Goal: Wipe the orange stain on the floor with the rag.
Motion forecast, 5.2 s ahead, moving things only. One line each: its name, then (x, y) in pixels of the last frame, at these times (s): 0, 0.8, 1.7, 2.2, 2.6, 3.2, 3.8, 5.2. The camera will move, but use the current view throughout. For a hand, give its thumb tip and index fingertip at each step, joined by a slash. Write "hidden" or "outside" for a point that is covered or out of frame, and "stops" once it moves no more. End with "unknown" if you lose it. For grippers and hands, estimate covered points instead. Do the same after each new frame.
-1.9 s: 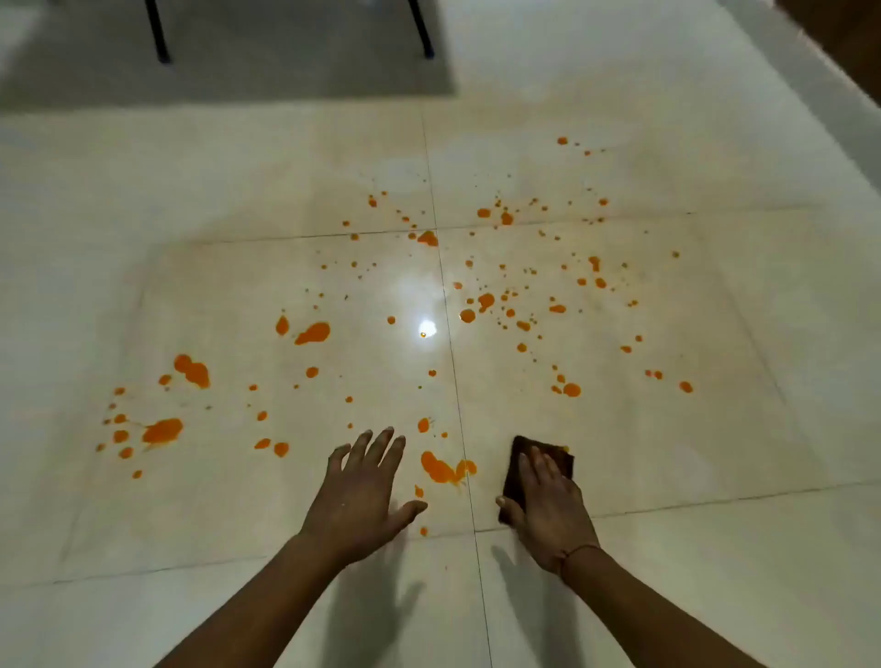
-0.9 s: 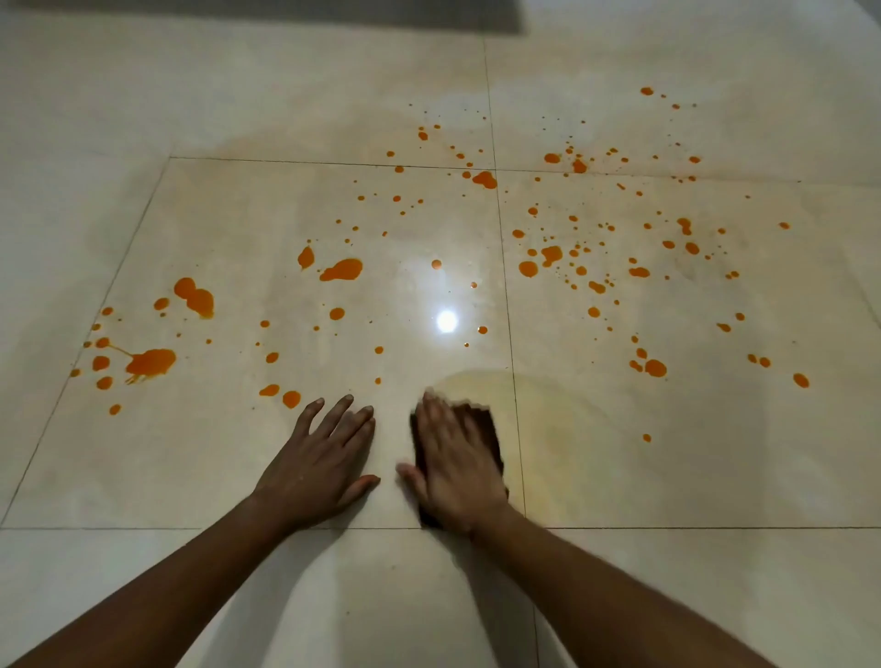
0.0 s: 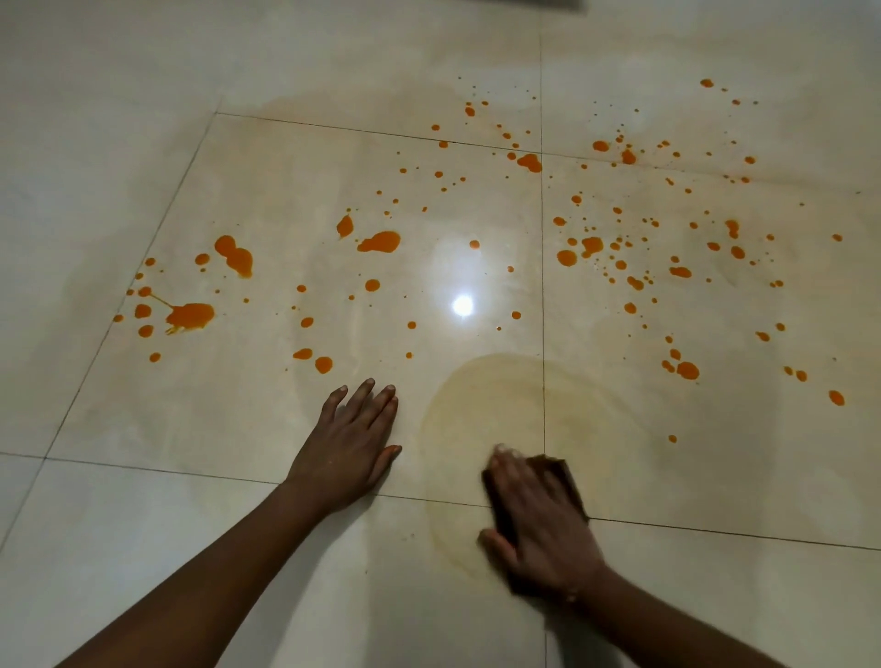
dark brown rag: (534, 521) (464, 474) (420, 340) (369, 395) (325, 346) (349, 399) (331, 376) (343, 352)
left hand: (393, 446)/(382, 406) (276, 442)/(249, 410) (286, 441)/(258, 400) (285, 464)/(252, 388) (287, 485)/(229, 386) (285, 484)/(228, 384) (286, 482)/(212, 389) (282, 477)/(184, 417)
right hand: (482, 524)/(496, 454) (409, 482)/(427, 419) (366, 331)/(403, 291) (335, 438)/(316, 384) (271, 362)/(277, 307) (319, 434)/(299, 388) (285, 400)/(279, 347) (294, 369)/(296, 319)

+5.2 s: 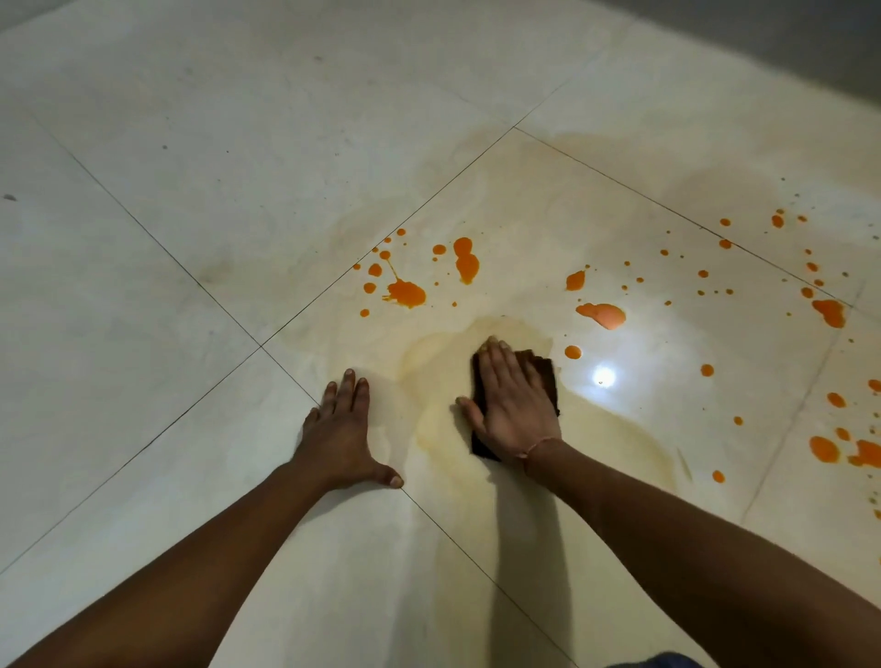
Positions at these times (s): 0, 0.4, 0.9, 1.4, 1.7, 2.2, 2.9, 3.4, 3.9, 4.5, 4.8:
dark brown rag: (513, 401) (458, 437) (409, 378) (374, 333) (393, 279) (362, 282) (401, 282) (380, 316) (358, 306) (381, 333) (369, 326)
left hand: (403, 480)/(360, 376) (350, 392)/(357, 295) (322, 306)/(319, 262) (315, 291)/(318, 265) (311, 288)/(316, 265) stops
right hand: (465, 392)/(488, 345) (419, 467)/(404, 405) (365, 400)/(371, 347) (332, 338)/(349, 294) (353, 269)/(379, 237) (322, 276)/(348, 244) (358, 271)/(388, 242) (335, 317)/(357, 274) (358, 274)/(345, 278) (330, 351)/(340, 307) (330, 347)/(333, 310)

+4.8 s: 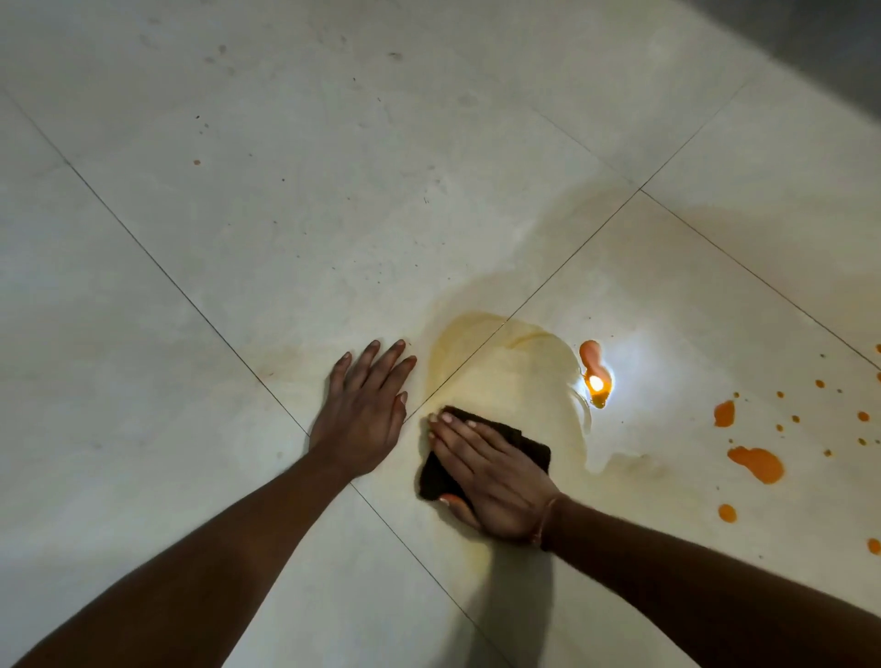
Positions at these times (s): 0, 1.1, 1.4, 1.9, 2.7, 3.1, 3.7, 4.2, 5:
dark brown rag: (485, 463) (461, 442) (481, 383) (547, 493) (604, 483) (602, 473) (601, 351) (551, 376) (668, 484)
left hand: (398, 396)/(405, 361) (390, 398)/(399, 357) (391, 397)/(400, 355) (423, 389)/(413, 355) (492, 350)/(487, 316) (490, 350)/(487, 318) (486, 350)/(488, 317) (488, 349)/(488, 317) (600, 406)/(585, 355)
right hand: (438, 490)/(433, 429) (416, 454)/(428, 397) (439, 378)/(464, 332) (497, 495)/(516, 434) (556, 481)/(571, 424) (556, 469)/(572, 414) (566, 334)/(598, 304) (509, 378)/(526, 331) (624, 469)/(647, 421)

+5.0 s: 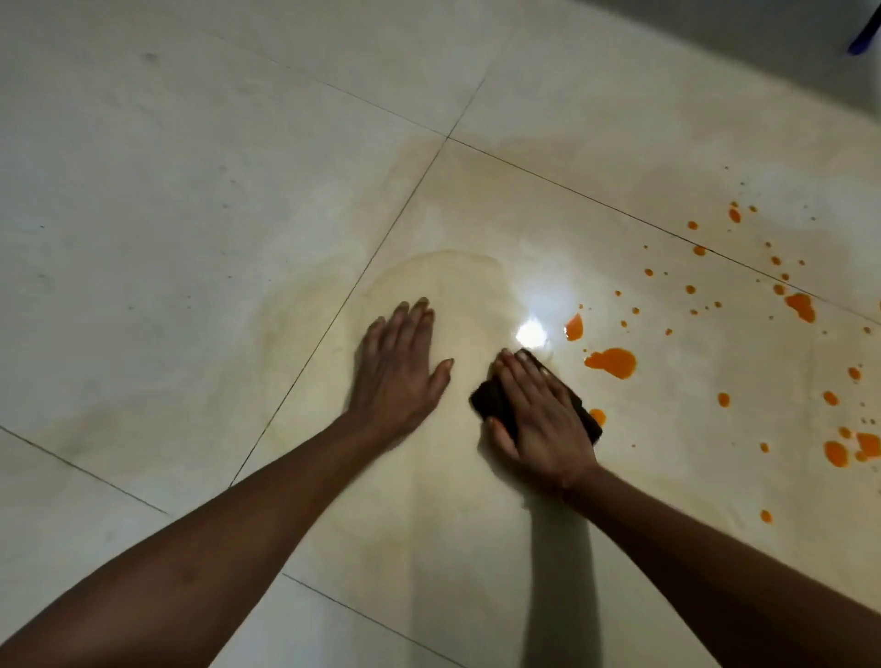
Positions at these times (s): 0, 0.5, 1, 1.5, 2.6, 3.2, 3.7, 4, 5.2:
dark brown rag: (535, 410) (564, 390) (589, 349) (625, 360) (649, 355) (748, 427) (774, 438) (756, 425) (676, 283)
left hand: (448, 359)/(427, 314) (464, 370)/(447, 333) (524, 392)/(494, 307) (510, 433)/(492, 312) (510, 432)/(496, 308) (612, 456)/(559, 334) (598, 453)/(617, 354) (612, 430)/(618, 340) (595, 269)/(593, 228)
right hand: (492, 411)/(505, 358) (520, 377)/(546, 336) (550, 353)/(556, 306) (583, 361)/(592, 315) (613, 349)/(632, 312) (704, 405)/(728, 368) (732, 414)/(759, 380) (710, 401)/(735, 367) (662, 249)/(695, 231)

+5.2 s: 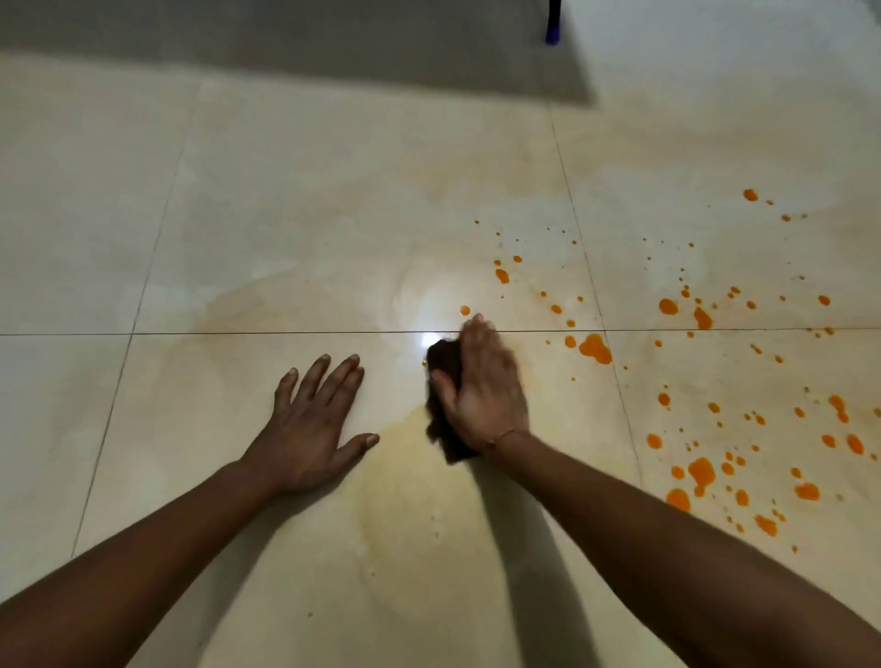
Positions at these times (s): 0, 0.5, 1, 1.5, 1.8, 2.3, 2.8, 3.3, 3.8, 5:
dark brown rag: (468, 397) (377, 549) (370, 552) (458, 376) (418, 401) (451, 335) (408, 449) (481, 384) (500, 317) (528, 292)
left hand: (372, 432)/(360, 368) (282, 401)/(291, 363) (274, 411)/(286, 371) (282, 399)/(293, 363) (323, 341)/(326, 308) (358, 312)/(346, 277) (352, 312)/(345, 279) (352, 311)/(345, 277) (422, 278)/(401, 245) (410, 274)/(397, 248)
right hand: (435, 372)/(467, 323) (339, 559)/(346, 477) (337, 552)/(342, 474) (433, 354)/(454, 328) (380, 399)/(406, 340) (417, 325)/(455, 281) (373, 475)/(381, 400) (452, 387)/(470, 329) (474, 304)/(510, 266) (503, 290)/(522, 249)

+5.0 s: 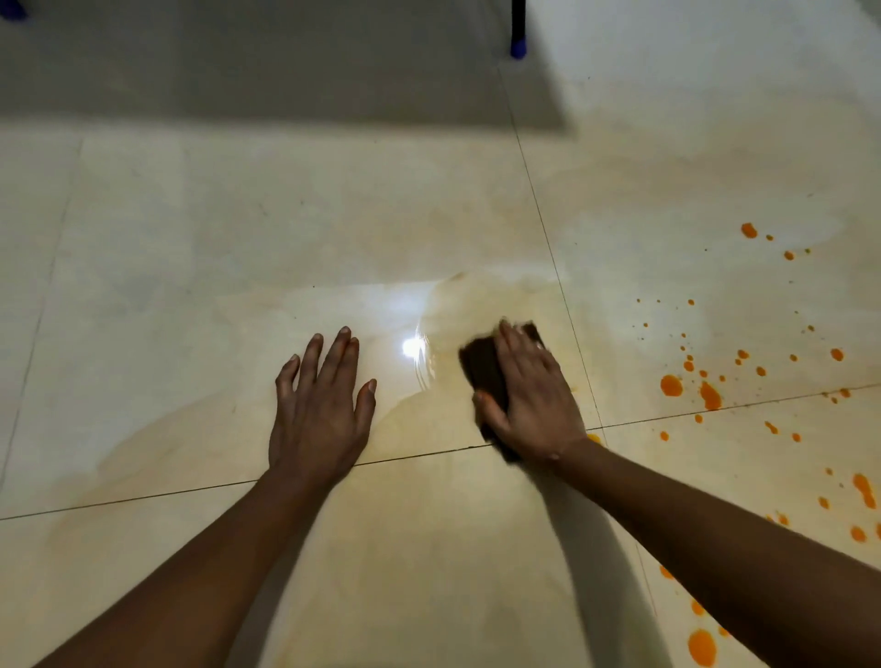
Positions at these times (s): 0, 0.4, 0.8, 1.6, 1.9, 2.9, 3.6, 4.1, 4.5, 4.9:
dark brown rag: (511, 390) (459, 411) (594, 438) (664, 564) (706, 564) (771, 611) outside (860, 656) outside outside
left hand: (364, 384)/(349, 344) (361, 381)/(349, 341) (364, 378)/(350, 340) (525, 489)/(482, 411) (642, 549)/(605, 459) (645, 550)/(604, 462) (676, 592)/(642, 499) (701, 627)/(670, 534) stops
right hand: (481, 391)/(500, 332) (436, 431)/(433, 364) (566, 428)/(593, 375) (634, 545)/(673, 485) (681, 544)/(727, 499) (747, 585)/(793, 542) (809, 645)/(859, 612) (836, 620)/outside outside outside

